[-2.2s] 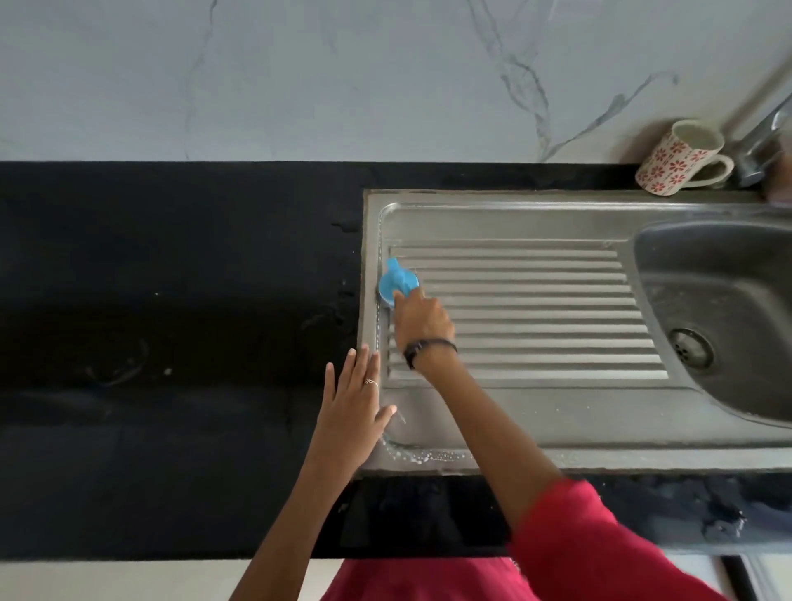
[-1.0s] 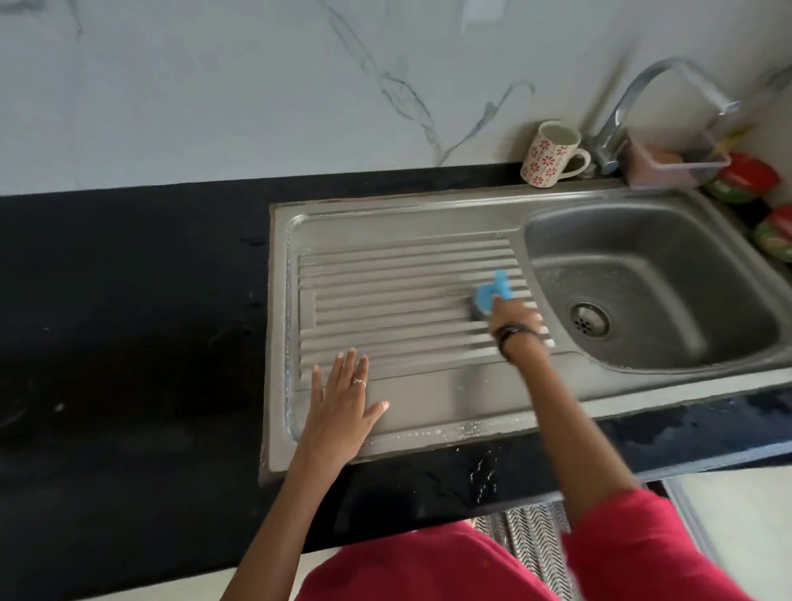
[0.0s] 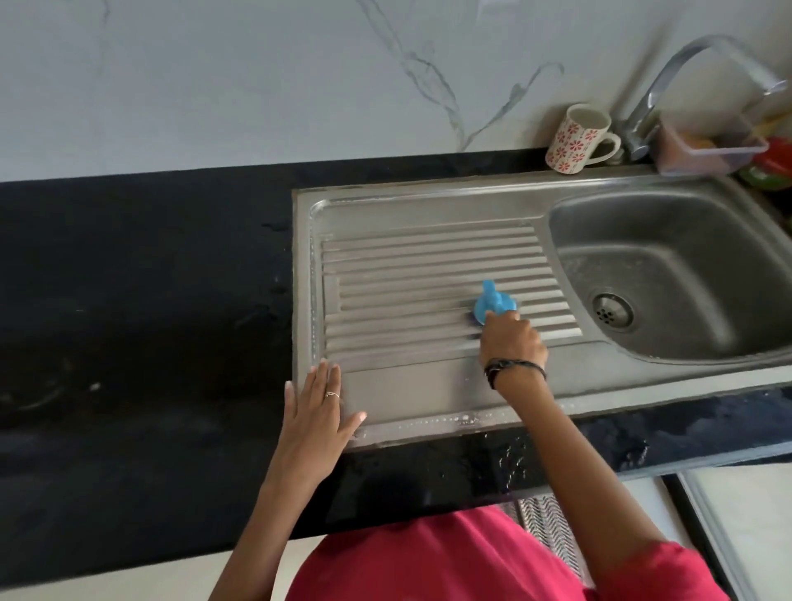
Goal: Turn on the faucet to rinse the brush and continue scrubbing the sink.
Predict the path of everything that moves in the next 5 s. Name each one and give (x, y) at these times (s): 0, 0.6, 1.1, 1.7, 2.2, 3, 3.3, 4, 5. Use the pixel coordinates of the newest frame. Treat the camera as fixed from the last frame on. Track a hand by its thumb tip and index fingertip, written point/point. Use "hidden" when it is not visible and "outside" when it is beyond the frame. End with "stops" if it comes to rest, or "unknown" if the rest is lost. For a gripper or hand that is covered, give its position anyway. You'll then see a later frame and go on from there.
blue dish brush: (496, 307) (359, 363) (426, 348) (465, 350) (579, 353) (456, 379) (378, 393) (523, 373) (589, 330)
left hand: (361, 402)/(329, 353) (327, 424)/(297, 369) (336, 428)/(306, 370) (362, 420)/(336, 364) (370, 420)/(337, 368) (355, 448)/(295, 379) (367, 451)/(313, 382) (464, 444)/(411, 381) (586, 369)/(558, 296)
right hand: (493, 310)/(509, 321) (347, 372)/(366, 376) (413, 360)/(432, 363) (443, 372)/(469, 362) (570, 361)/(587, 372) (462, 385)/(450, 377) (384, 399)/(393, 403) (559, 373)/(565, 385) (631, 318)/(624, 336)

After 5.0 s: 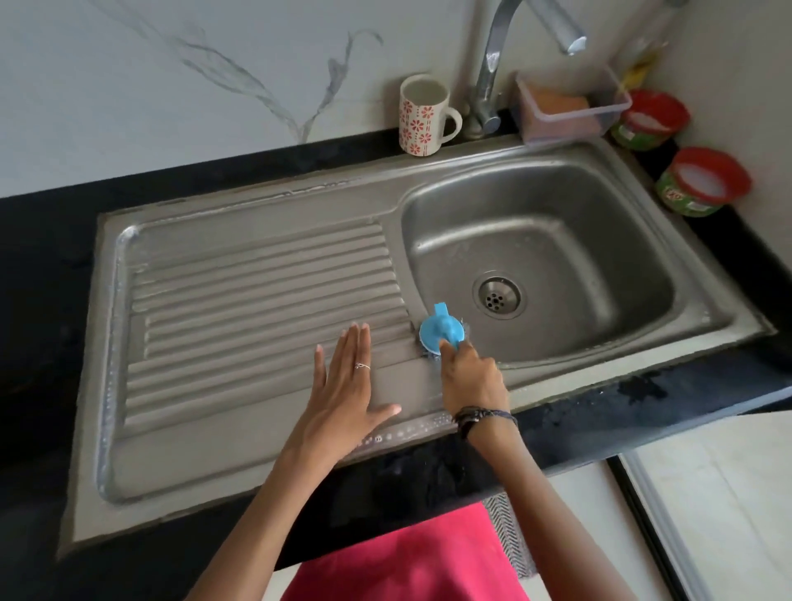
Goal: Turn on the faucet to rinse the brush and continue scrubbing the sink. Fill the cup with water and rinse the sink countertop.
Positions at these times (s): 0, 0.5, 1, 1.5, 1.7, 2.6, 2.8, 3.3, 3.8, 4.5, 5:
blue dish brush: (442, 333) (410, 211) (505, 231) (696, 255) (708, 248) (727, 253) (727, 253) (727, 253) hidden hidden hidden
white mug with red flowers: (423, 115) (423, 115) (423, 115) (423, 115) (423, 115) (423, 115) (423, 115) (423, 115) (421, 125) (191, 201) (171, 216)
left hand: (402, 393)/(357, 319) (389, 318)/(350, 250) (458, 270)/(427, 208) (662, 281)/(641, 221) (690, 274)/(675, 211) (659, 252)/(650, 212) (586, 238)/(573, 201) (451, 205)/(428, 181) (325, 241)/(307, 211) (154, 263)/(134, 240) (140, 313)/(150, 295)
right hand: (446, 331)/(455, 346) (415, 208)/(420, 214) (523, 232)/(526, 237) (754, 254)/(736, 267) (767, 252)/(749, 258) (704, 223)/(693, 222) (599, 212)/(588, 213) (458, 94)/(455, 129) (420, 111)/(434, 128) (180, 186)/(202, 189) (151, 196)/(186, 198)

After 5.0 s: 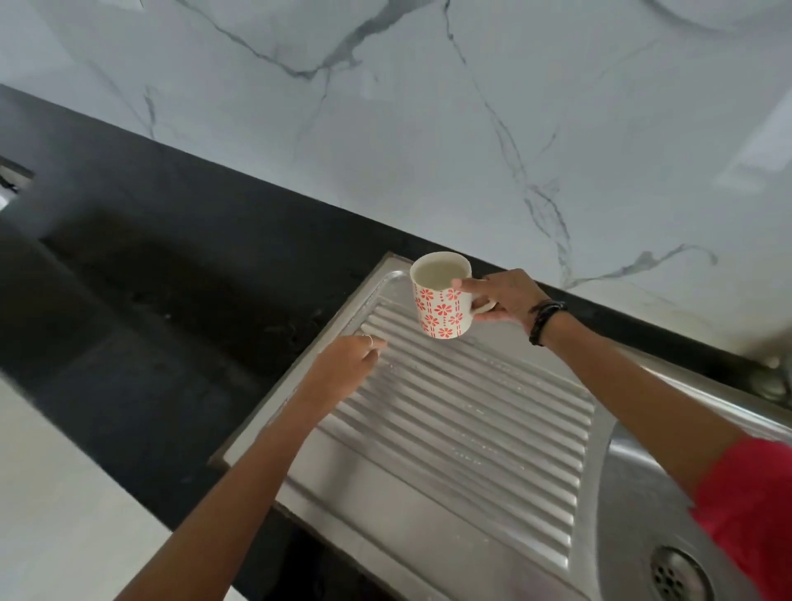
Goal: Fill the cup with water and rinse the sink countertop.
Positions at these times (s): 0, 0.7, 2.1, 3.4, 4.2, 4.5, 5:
white mug with red flowers: (442, 295) (424, 276) (354, 336) (319, 470) (432, 555) outside outside
left hand: (375, 346)/(387, 335) (358, 281)/(373, 281) (316, 350)/(336, 344) (268, 473)/(297, 433) (376, 555)/(411, 512) (426, 594)/(462, 549) outside
right hand: (450, 283)/(463, 291) (423, 262)/(437, 272) (331, 325)/(368, 309) (274, 478)/(333, 430) (391, 572)/(448, 507) outside/(523, 564) outside

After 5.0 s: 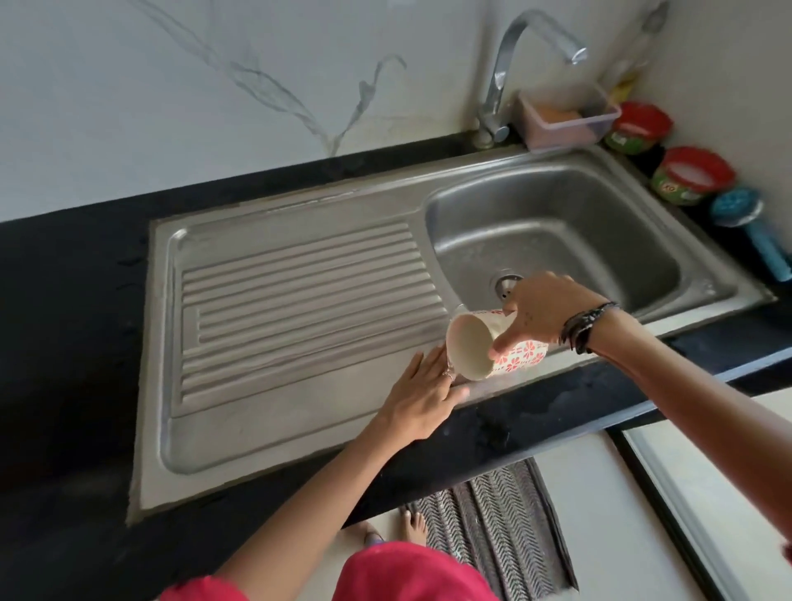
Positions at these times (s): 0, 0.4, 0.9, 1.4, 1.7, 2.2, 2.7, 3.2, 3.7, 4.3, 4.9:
white mug with red flowers: (493, 343) (453, 288) (312, 227) (270, 190) (306, 185) (381, 163) (457, 144) (358, 157) (341, 189) (464, 188) (376, 164)
left hand: (456, 389)/(465, 362) (416, 334)/(410, 305) (254, 266)/(252, 247) (231, 218)/(191, 206) (262, 209)/(233, 193) (357, 196)/(340, 182) (443, 176)/(437, 171) (256, 226)/(226, 211) (233, 237)/(186, 230) (443, 208)/(425, 186) (269, 251)/(246, 235)
right hand: (479, 349)/(493, 305) (453, 275)/(483, 288) (299, 207)/(336, 220) (250, 172)/(279, 174) (285, 165)/(313, 169) (365, 148)/(391, 147) (451, 123)/(468, 141) (368, 155)/(382, 168) (350, 181)/(366, 208) (469, 181)/(477, 209) (382, 161)/(396, 180)

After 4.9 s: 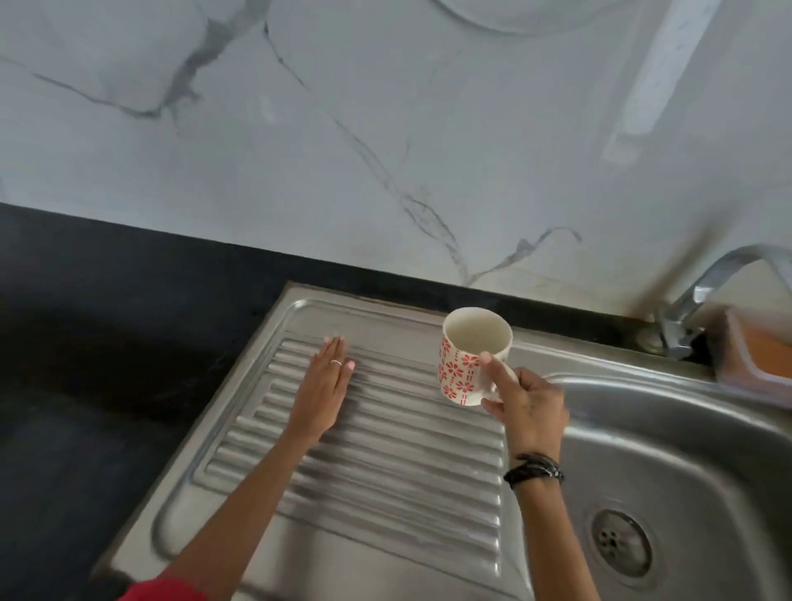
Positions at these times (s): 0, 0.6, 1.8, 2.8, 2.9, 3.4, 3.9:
white mug with red flowers: (474, 356) (367, 376) (583, 443) (539, 446) (562, 455) (516, 464) (488, 464)
left hand: (348, 362)/(338, 336) (291, 361)/(282, 356) (460, 412)/(454, 376) (546, 541)/(530, 473) (576, 557)/(557, 484) (289, 448)/(273, 422) (302, 490)/(305, 455)
right hand: (482, 356)/(488, 383) (381, 374)/(383, 404) (601, 441)/(600, 474) (555, 436)/(572, 495) (576, 444)/(594, 503) (536, 450)/(556, 501) (508, 449)/(537, 526)

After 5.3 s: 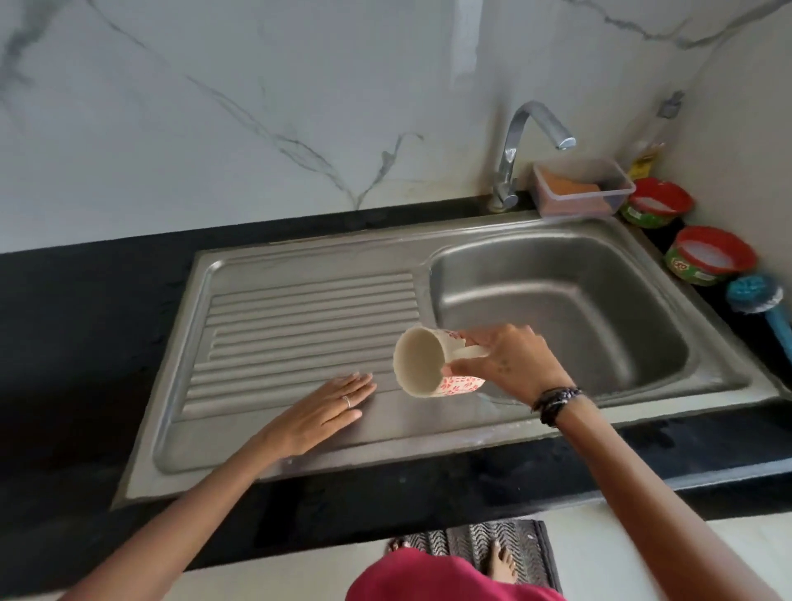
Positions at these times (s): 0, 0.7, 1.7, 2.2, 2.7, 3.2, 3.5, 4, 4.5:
white mug with red flowers: (437, 362) (338, 413) (487, 396) (569, 359) (567, 369) (603, 367) (648, 367) (677, 363) (737, 354)
left hand: (359, 415)/(373, 380) (297, 463)/(319, 421) (465, 439)/(477, 405) (491, 424)/(495, 379) (487, 430)/(486, 387) (553, 404)/(553, 383) (554, 403)/(547, 375) (635, 411)/(608, 388) (656, 407)/(618, 377)
right hand: (440, 366)/(447, 341) (332, 416)/(339, 378) (486, 398)/(493, 366) (575, 362)/(584, 342) (572, 376)/(564, 347) (614, 369)/(604, 342) (659, 370)/(654, 341) (685, 367)/(681, 342) (746, 365)/(741, 336)

